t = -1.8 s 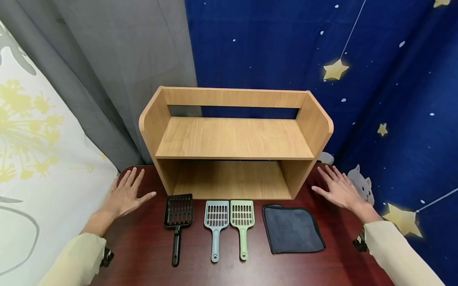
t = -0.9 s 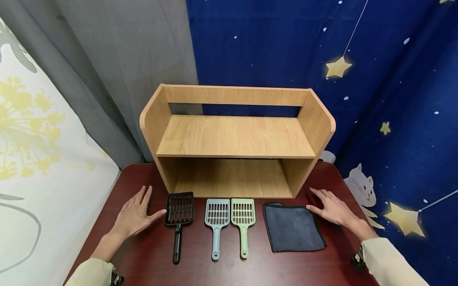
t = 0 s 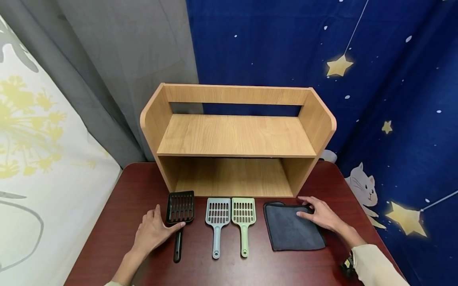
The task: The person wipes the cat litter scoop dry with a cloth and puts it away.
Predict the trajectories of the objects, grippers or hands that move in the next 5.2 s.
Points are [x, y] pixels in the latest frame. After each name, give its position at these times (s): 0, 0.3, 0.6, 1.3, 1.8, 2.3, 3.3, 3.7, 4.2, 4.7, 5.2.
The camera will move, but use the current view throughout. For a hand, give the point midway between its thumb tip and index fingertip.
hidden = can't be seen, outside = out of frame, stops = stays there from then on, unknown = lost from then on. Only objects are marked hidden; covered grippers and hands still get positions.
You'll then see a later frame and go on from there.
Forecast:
black litter scoop: [180, 213] [180, 213] [180, 213] [180, 215] [182, 214] [185, 214] [213, 206] [229, 202] [233, 204] stops
dark grey cloth with pink lining: [293, 227] [294, 229] [294, 229] [296, 228] [296, 224] [293, 217] [283, 204] [272, 199] [256, 195] [263, 194] [257, 197]
left hand: [166, 216] [168, 221] [170, 225] [166, 229] [169, 233] [166, 230] [192, 216] [208, 209] [225, 206] [224, 205] [229, 206]
right hand: [294, 207] [292, 211] [292, 212] [298, 213] [297, 208] [294, 201] [283, 189] [269, 184] [238, 192] [244, 192] [236, 196]

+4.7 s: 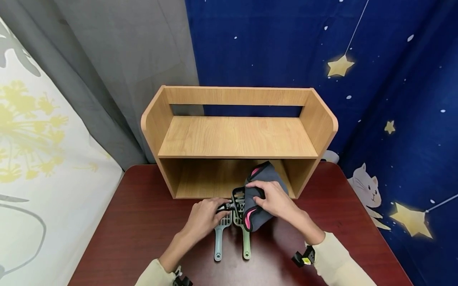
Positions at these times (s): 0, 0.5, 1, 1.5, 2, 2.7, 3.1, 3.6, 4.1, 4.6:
black litter scoop: [239, 204] [237, 207] [246, 207] [248, 204] [247, 212] [262, 221] [254, 216] [263, 220] [253, 213] [240, 203]
dark grey cloth with pink lining: [265, 195] [258, 198] [270, 199] [278, 197] [281, 194] [255, 195] [269, 194] [252, 195] [269, 194] [283, 196]
left hand: [226, 207] [230, 208] [228, 209] [225, 209] [225, 215] [238, 221] [231, 217] [239, 219] [229, 214] [217, 207]
right hand: [245, 193] [238, 198] [256, 194] [274, 181] [277, 180] [253, 191] [265, 189] [252, 190] [266, 188] [284, 182]

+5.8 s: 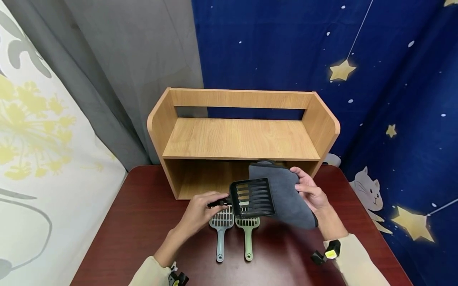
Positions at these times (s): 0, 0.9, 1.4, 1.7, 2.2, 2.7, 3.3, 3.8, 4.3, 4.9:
black litter scoop: [247, 199] [251, 198] [243, 197] [236, 190] [239, 188] [243, 185] [242, 187] [241, 189] [240, 192] [229, 168]
dark grey cloth with pink lining: [286, 195] [278, 195] [287, 195] [285, 200] [263, 209] [256, 212] [259, 211] [261, 210] [276, 204] [284, 208]
left hand: [224, 202] [227, 203] [220, 202] [214, 201] [222, 203] [226, 200] [226, 202] [224, 204] [219, 205] [205, 184]
right hand: [288, 180] [277, 180] [292, 180] [287, 185] [257, 196] [256, 193] [252, 199] [261, 191] [278, 186] [283, 193]

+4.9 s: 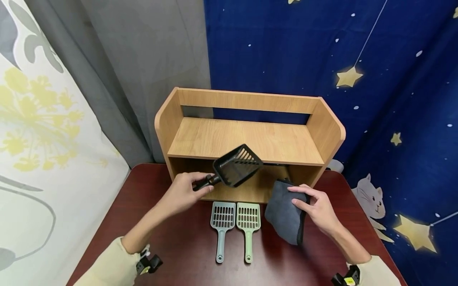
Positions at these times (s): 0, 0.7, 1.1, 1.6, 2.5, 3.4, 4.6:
black litter scoop: [233, 168] [210, 134] [204, 128] [205, 125] stops
dark grey cloth with pink lining: [286, 211] [291, 215] [290, 216] [287, 216] [287, 215] [294, 216] [295, 222]
left hand: [209, 184] [194, 152] [193, 141] [194, 133] [200, 134] [200, 160] [212, 223]
right hand: [286, 196] [291, 199] [290, 200] [286, 202] [287, 202] [291, 203] [295, 208]

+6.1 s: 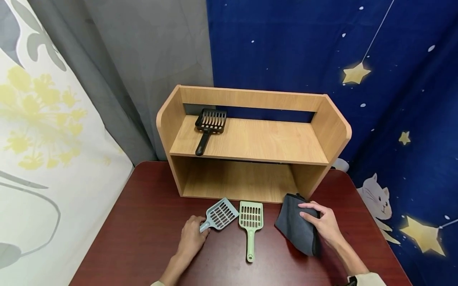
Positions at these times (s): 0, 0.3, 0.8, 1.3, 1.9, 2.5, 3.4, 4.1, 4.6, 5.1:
light blue litter scoop: [219, 216] [219, 216] [223, 212] [242, 214] [245, 215] [249, 215] [250, 216] [254, 214] [252, 219] [262, 220]
dark grey cloth with pink lining: [298, 224] [298, 224] [299, 223] [286, 215] [267, 213] [273, 215] [272, 212] [282, 210] [286, 204] [267, 199]
left hand: [203, 227] [203, 227] [205, 221] [222, 220] [238, 217] [235, 218] [239, 218] [234, 217] [232, 218] [241, 219]
right hand: [296, 210] [298, 210] [300, 209] [287, 201] [251, 205] [259, 202] [252, 210] [274, 195] [283, 191] [269, 194]

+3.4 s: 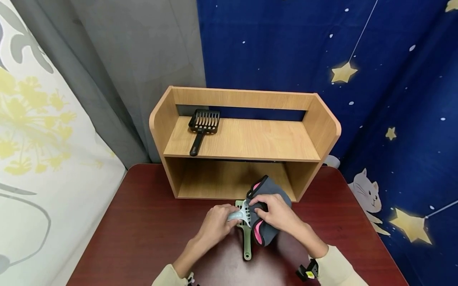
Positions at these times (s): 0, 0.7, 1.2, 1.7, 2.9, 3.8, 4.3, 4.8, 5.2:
light blue litter scoop: [245, 214] [250, 212] [248, 217] [258, 217] [256, 216] [244, 207] [245, 202] [255, 202] [246, 198]
dark grey cloth with pink lining: [268, 210] [277, 207] [281, 201] [262, 197] [264, 196] [281, 203] [280, 201] stops
left hand: [235, 217] [230, 216] [228, 218] [237, 217] [235, 216] [222, 210] [223, 207] [235, 208] [225, 204]
right hand: [248, 208] [268, 193] [278, 188] [264, 192] [260, 191] [279, 190] [284, 186] [273, 188] [280, 187]

